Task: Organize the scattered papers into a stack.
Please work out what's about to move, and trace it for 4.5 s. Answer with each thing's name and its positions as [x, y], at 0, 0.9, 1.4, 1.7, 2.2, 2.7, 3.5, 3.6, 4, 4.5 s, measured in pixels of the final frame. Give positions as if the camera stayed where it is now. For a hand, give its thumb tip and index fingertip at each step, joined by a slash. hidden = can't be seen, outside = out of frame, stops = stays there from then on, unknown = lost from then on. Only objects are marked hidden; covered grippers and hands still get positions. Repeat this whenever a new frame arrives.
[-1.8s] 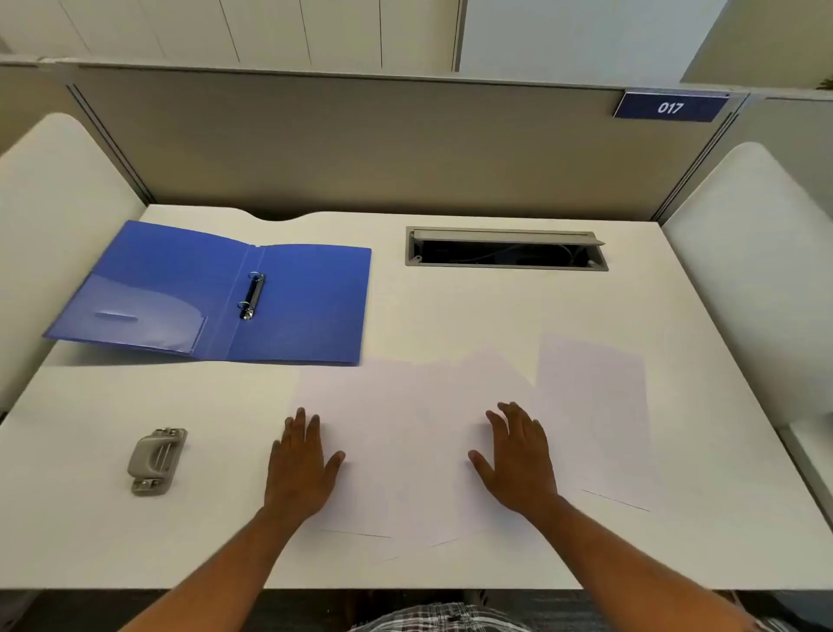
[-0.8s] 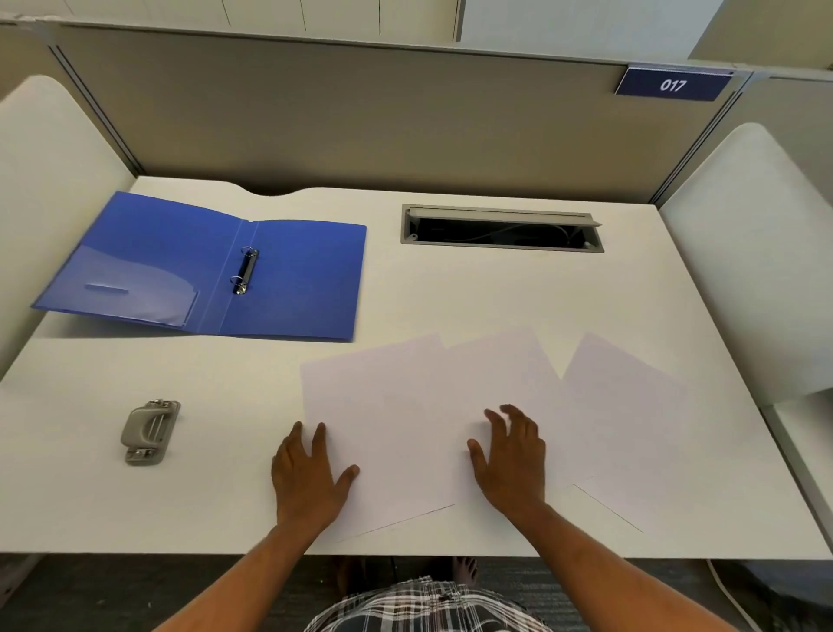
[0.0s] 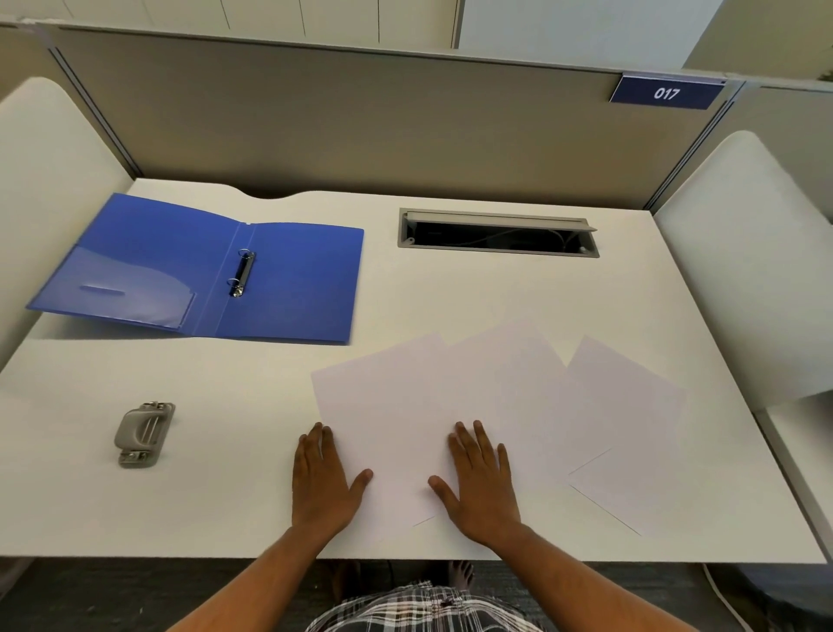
stack of white papers: [397, 434] [398, 436] [407, 432] [415, 411] [429, 379] [432, 355] [434, 371] [434, 369] [394, 397] [384, 437]
left hand: [366, 466]/[322, 426] [377, 468]/[336, 426] [364, 461]/[329, 426] [370, 415]/[353, 408] [388, 383]/[373, 378] [369, 354]/[357, 334] [377, 378]/[369, 363] [377, 379]/[369, 366] [342, 393]/[336, 386] [332, 433]/[321, 425]
right hand: [434, 478]/[452, 433] [431, 458]/[473, 415] [449, 443]/[463, 429] [463, 429]/[471, 413] [473, 392]/[478, 376] [475, 359]/[491, 337] [465, 392]/[477, 367] [466, 393]/[476, 369] [492, 396]/[503, 383] [474, 442]/[484, 420]

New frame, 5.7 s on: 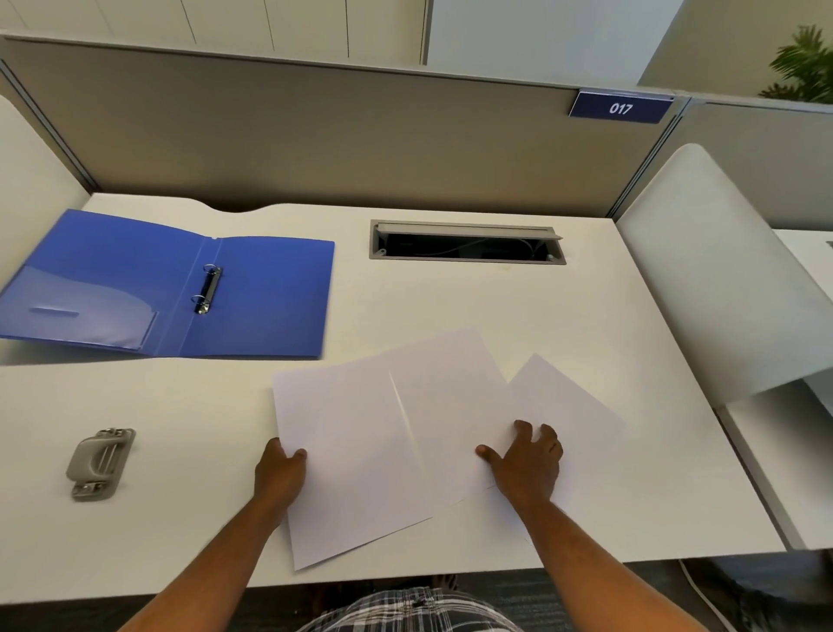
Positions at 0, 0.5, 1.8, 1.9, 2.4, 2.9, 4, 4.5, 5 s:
stack of white papers: [350, 456] [350, 456] [376, 448] [374, 446] [366, 444] [355, 446] [397, 414] [423, 328] [418, 376]
white paper sheet: [458, 410] [480, 409] hidden hidden hidden hidden hidden hidden hidden
white paper sheet: [556, 427] [556, 427] [556, 427] [562, 421] [502, 409] [503, 405] hidden hidden hidden
left hand: [298, 452]/[290, 445] [300, 454]/[292, 444] [332, 447]/[314, 431] [327, 447]/[314, 430] [317, 452]/[313, 433] [305, 462]/[297, 428] [348, 421]/[343, 397] [360, 341]/[349, 325] [366, 365]/[354, 345]
right hand: [478, 448]/[521, 428] [504, 447]/[547, 418] [485, 443]/[507, 431] [493, 451]/[526, 433] [459, 459]/[509, 428] [497, 444]/[507, 428] [440, 418]/[458, 399] [469, 355]/[472, 342] [461, 377]/[468, 359]

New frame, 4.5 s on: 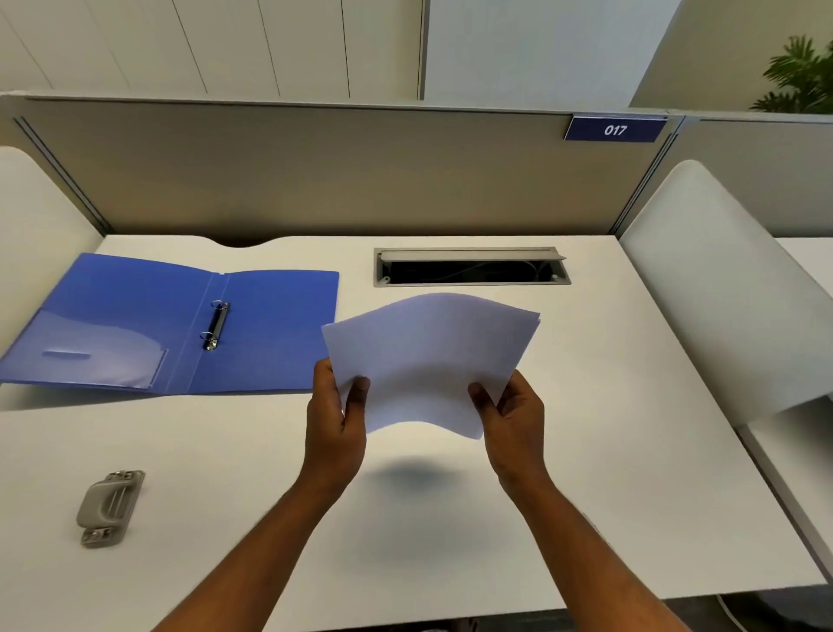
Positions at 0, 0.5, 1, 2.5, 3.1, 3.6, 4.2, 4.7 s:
stack of white papers: [427, 362] [424, 411] [441, 396] [428, 387] [432, 414] [400, 420] [414, 480] [429, 391]
left hand: [364, 379]/[352, 362] [370, 402]/[358, 382] [359, 425]/[305, 411] [344, 405]/[336, 386] [356, 417]/[353, 401] [370, 418]/[369, 398] [372, 480]/[366, 485] [370, 414]/[364, 399]
right hand: [475, 387]/[478, 374] [467, 409]/[474, 391] [477, 411]/[493, 393] [493, 404]/[505, 391] [495, 424]/[505, 411] [462, 435]/[455, 426] [457, 463]/[459, 451] [470, 407]/[480, 398]

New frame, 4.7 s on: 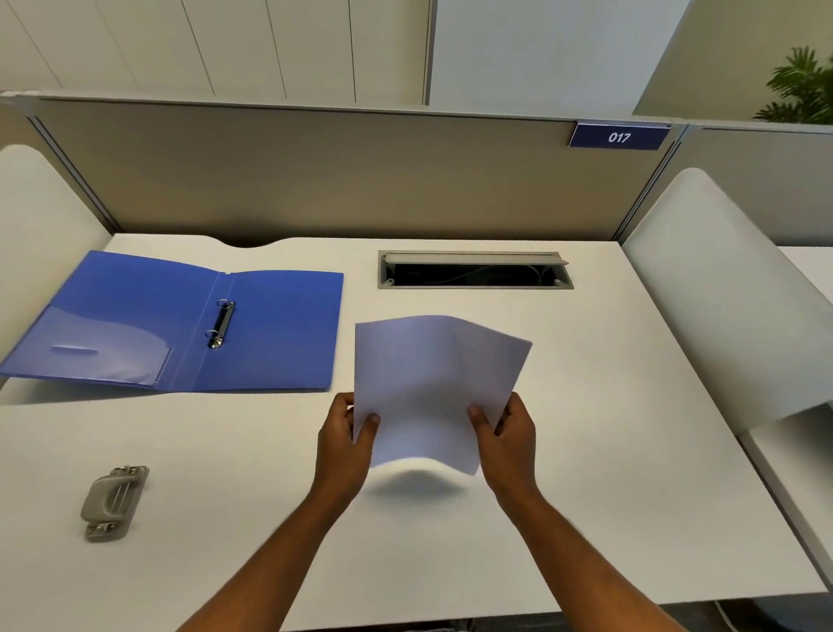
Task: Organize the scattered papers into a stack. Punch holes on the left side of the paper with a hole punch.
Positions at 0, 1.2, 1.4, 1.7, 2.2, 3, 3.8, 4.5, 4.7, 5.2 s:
stack of white papers: [432, 391] [430, 411] [423, 413] [410, 438] [406, 456] [414, 468] [390, 474] [405, 475] [425, 476] [483, 493]
gray metal hole punch: [115, 503] [115, 503] [115, 503] [115, 503] [115, 503] [115, 503] [107, 496] [206, 473] [286, 465] [383, 487]
left hand: [374, 413]/[368, 398] [374, 425]/[370, 402] [368, 421]/[365, 405] [358, 436]/[355, 423] [348, 453]/[351, 453] [303, 478]/[311, 476] [134, 476]/[107, 500] [211, 458]/[211, 472] [288, 451]/[292, 462] [386, 476]/[377, 480]
right hand: [473, 408]/[483, 398] [466, 434]/[470, 422] [461, 432]/[467, 414] [449, 447]/[451, 434] [444, 459]/[443, 448] [449, 474]/[447, 467] [425, 475]/[423, 466] [440, 477]/[439, 468] [460, 482]/[459, 472] [516, 504]/[516, 496]

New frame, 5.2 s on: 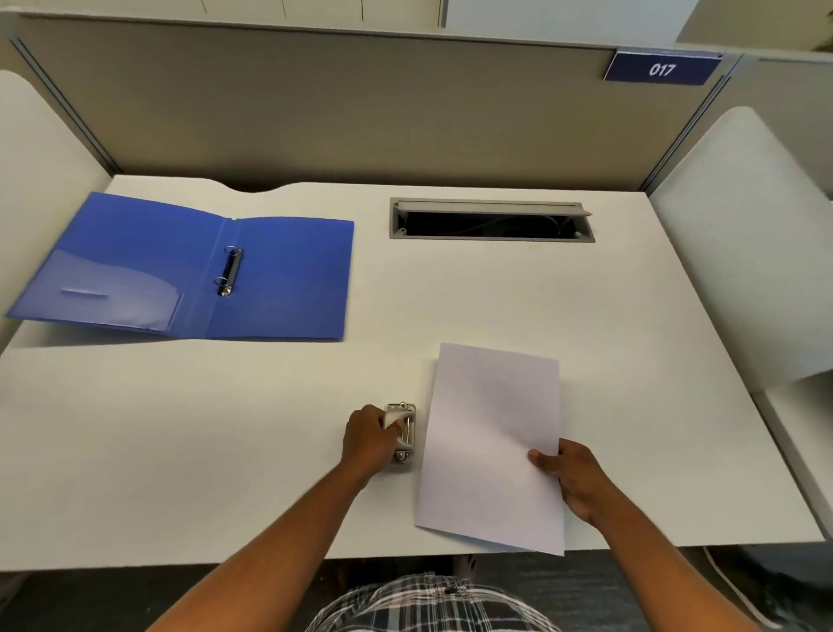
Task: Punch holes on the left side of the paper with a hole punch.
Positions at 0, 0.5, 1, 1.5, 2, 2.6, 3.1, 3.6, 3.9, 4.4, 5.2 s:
stack of white papers: [493, 443] [489, 447] [479, 449] [471, 441] [473, 442] [471, 439] [474, 431] [483, 428] [484, 428] [484, 438] [471, 442]
right hand: [526, 454]/[526, 447] [523, 453]/[520, 444] [513, 453]/[510, 442] [506, 441]/[504, 429] [506, 449]/[503, 440] [507, 442]/[506, 433] [508, 436]/[505, 425] [517, 433]/[513, 421] [520, 433]/[516, 421] [518, 439]/[515, 428] [507, 442]/[503, 428]

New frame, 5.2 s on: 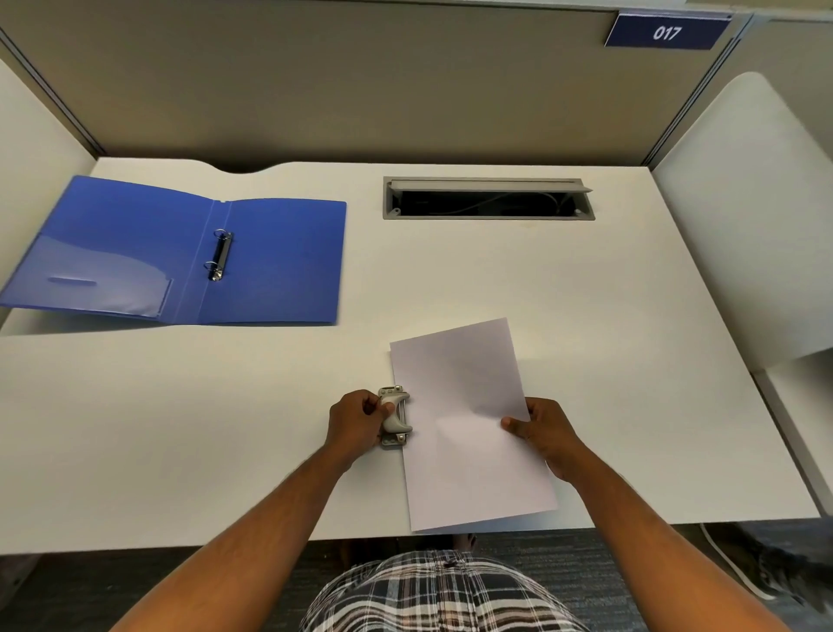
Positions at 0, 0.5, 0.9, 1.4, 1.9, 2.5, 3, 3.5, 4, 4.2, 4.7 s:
gray metal hole punch: [393, 417] [393, 416] [394, 417] [394, 417] [394, 418] [394, 418] [393, 418] [392, 416] [392, 416] [390, 417] [375, 411]
left hand: [390, 405]/[381, 414] [389, 405]/[381, 413] [388, 405]/[380, 413] [390, 406]/[382, 413] [392, 405]/[383, 410] [390, 406]/[382, 413] [389, 404]/[381, 413] [391, 405]/[382, 413] [391, 405]/[382, 414] [386, 403]/[376, 413] [372, 406]/[350, 399]

